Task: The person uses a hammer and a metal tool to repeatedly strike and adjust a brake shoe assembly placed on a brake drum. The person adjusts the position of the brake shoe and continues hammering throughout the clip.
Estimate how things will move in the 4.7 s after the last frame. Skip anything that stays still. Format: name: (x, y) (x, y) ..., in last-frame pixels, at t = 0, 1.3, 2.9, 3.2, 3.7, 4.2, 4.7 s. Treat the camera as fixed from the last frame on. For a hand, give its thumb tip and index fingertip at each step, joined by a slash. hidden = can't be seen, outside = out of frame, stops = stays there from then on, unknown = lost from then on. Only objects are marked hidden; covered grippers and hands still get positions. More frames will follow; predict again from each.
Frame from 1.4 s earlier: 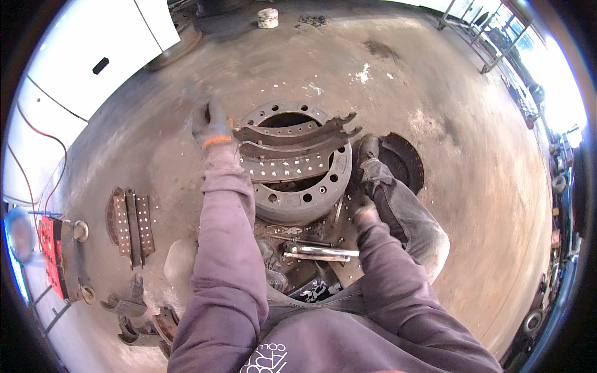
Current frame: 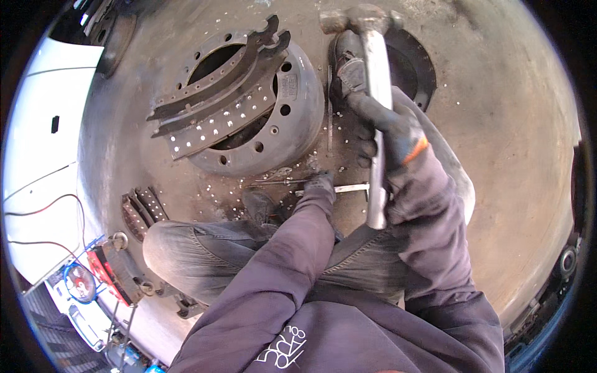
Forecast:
ball-peen hammer with metal handle: (377, 75) (311, 118) (330, 121) (333, 118) (326, 118) (328, 117) (313, 109)
flat silver metal bar tool: (343, 189) (262, 143) (162, 198) (200, 161) (259, 138) (264, 136) (273, 112)
left hand: (330, 187)/(329, 177) (256, 129)/(273, 135) (167, 187)/(192, 219) (197, 147)/(227, 171) (253, 131)/(273, 142) (261, 130)/(278, 142) (275, 117)/(292, 125)
right hand: (353, 99)/(358, 115) (302, 151)/(317, 144) (314, 145)/(322, 155) (317, 144)/(328, 148) (309, 146)/(320, 150) (313, 137)/(322, 149) (306, 148)/(324, 143)

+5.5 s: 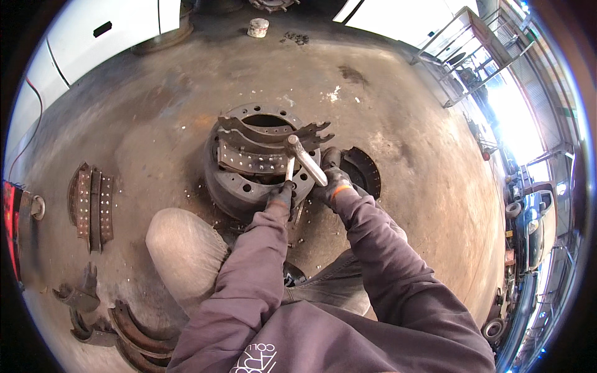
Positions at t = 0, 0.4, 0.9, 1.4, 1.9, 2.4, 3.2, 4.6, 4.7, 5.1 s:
ball-peen hammer with metal handle: (310, 164) (310, 159) (321, 166) (398, 88) (316, 160) (336, 160) (326, 146) (331, 179) (328, 180) (328, 183)
flat silver metal bar tool: (289, 175) (285, 187) (284, 185) (285, 187) (283, 185) (284, 183) (279, 183) (280, 177) stops
left hand: (288, 181)/(292, 195) (283, 199)/(286, 213) (284, 199)/(276, 210) (286, 202)/(279, 213) (282, 202)/(276, 214) (281, 198)/(278, 211) (279, 199)/(275, 212) (276, 194)/(279, 212) (272, 188)/(275, 208) (275, 193)/(277, 214)
right hand: (317, 191)/(320, 180) (317, 188)/(320, 180) (323, 193)/(324, 186) (355, 116)/(364, 120) (321, 191)/(326, 180) (330, 192)/(338, 186) (320, 177)/(325, 172) (318, 202)/(323, 203) (318, 204)/(321, 206) (325, 205)/(330, 199)

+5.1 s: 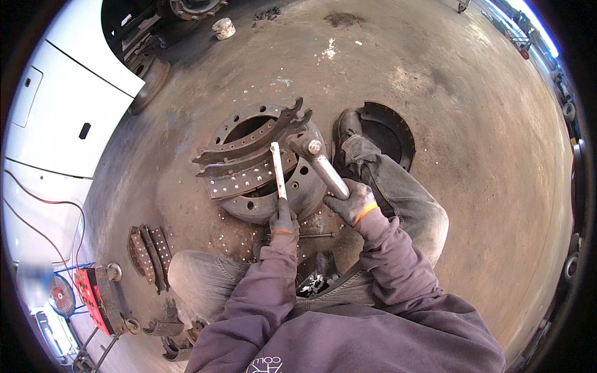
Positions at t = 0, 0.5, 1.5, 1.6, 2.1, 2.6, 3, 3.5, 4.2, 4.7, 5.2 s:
ball-peen hammer with metal handle: (326, 172) (322, 160) (279, 131) (288, 139) (316, 159) (292, 152) (304, 145) (312, 153) (308, 160) (298, 162) (296, 163)
left hand: (281, 198)/(291, 218) (287, 195)/(297, 211) (292, 194)/(303, 209) (290, 195)/(302, 210) (291, 196)/(296, 205) (288, 196)/(295, 206) (291, 202)/(295, 211) (276, 204)/(291, 220) (284, 203)/(295, 215) (286, 203)/(292, 213) (284, 202)/(288, 214)
right hand: (328, 201)/(336, 188) (321, 192)/(333, 180) (278, 170)/(293, 151) (285, 178)/(300, 159) (313, 188)/(325, 173) (306, 176)/(314, 163) (300, 183)/(311, 167) (314, 186)/(324, 172) (315, 190)/(326, 179) (306, 194)/(315, 179) (304, 195)/(313, 178)

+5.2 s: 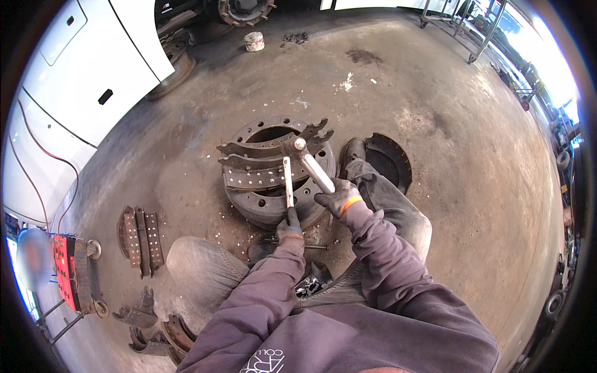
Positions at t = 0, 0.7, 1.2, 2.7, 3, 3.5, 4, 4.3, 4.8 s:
ball-peen hammer with metal handle: (314, 170) (311, 176) (314, 169) (310, 172) (324, 152) (330, 163) (329, 164) (349, 136) (313, 144)
right hand: (318, 198)/(325, 186) (316, 204)/(324, 196) (319, 197)/(327, 189) (314, 197)/(327, 191) (315, 178)/(325, 165) (326, 188)/(337, 177) (325, 190)/(337, 179) (324, 168)/(334, 162) (309, 187)/(317, 172)

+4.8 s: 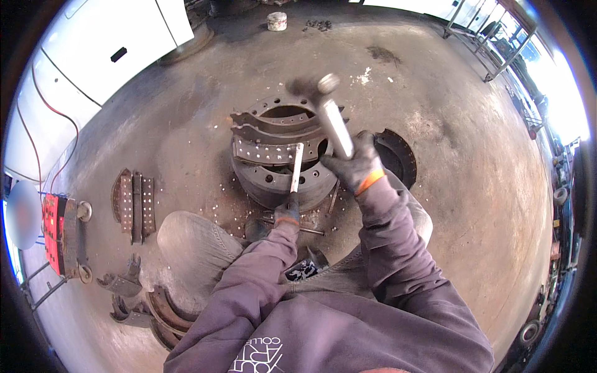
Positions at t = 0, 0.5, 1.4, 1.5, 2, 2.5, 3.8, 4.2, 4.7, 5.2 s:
ball-peen hammer with metal handle: (335, 125) (320, 174) (330, 168) (332, 171) (329, 166) (337, 140) (329, 148) (328, 153) (377, 108) (367, 93)
flat silver metal bar tool: (297, 174) (280, 166) (284, 179) (287, 177) (288, 173) (296, 172) (274, 172) (276, 172) stops
left hand: (295, 195)/(293, 205) (279, 184)/(289, 202) (276, 185)/(278, 204) (278, 185)/(280, 205) (279, 183)/(281, 202) (284, 186)/(285, 203) (265, 180)/(270, 203) (267, 184)/(265, 206) (271, 185)/(269, 208) (269, 188)/(266, 205)
right hand: (325, 166)/(334, 154) (324, 200)/(332, 195) (326, 193)/(334, 192) (326, 195)/(334, 194) (326, 190)/(335, 191) (325, 160)/(337, 156) (322, 173)/(334, 167) (321, 177)/(333, 172) (335, 135)/(347, 138) (338, 128)/(350, 132)

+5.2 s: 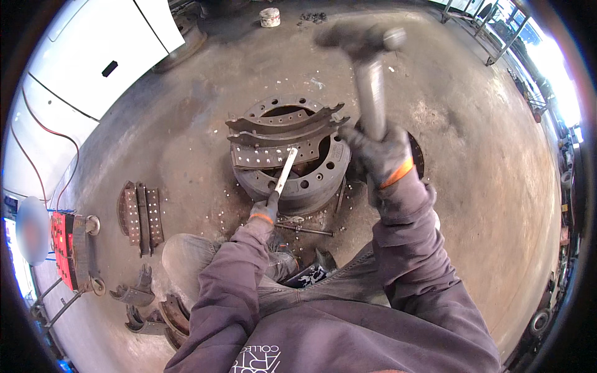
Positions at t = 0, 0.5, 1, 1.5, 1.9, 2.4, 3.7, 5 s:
ball-peen hammer with metal handle: (370, 93) (329, 164) (330, 164) (347, 148) (327, 167) (322, 167) (320, 167) (317, 167)
flat silver metal bar tool: (285, 175) (273, 172) (278, 176) (285, 174) (286, 174) (284, 174) (277, 172) (258, 167)
left hand: (274, 192)/(273, 209) (268, 184)/(272, 204) (271, 188)/(271, 209) (276, 191)/(271, 202) (279, 188)/(274, 197) (277, 189)/(272, 201) (271, 190)/(267, 202) (256, 178)/(257, 199)
right hand: (340, 134)/(354, 135) (323, 193)/(333, 188) (324, 194)/(335, 187) (331, 176)/(337, 172) (325, 186)/(335, 185) (320, 188)/(332, 185) (316, 193)/(327, 189) (312, 190)/(322, 190)

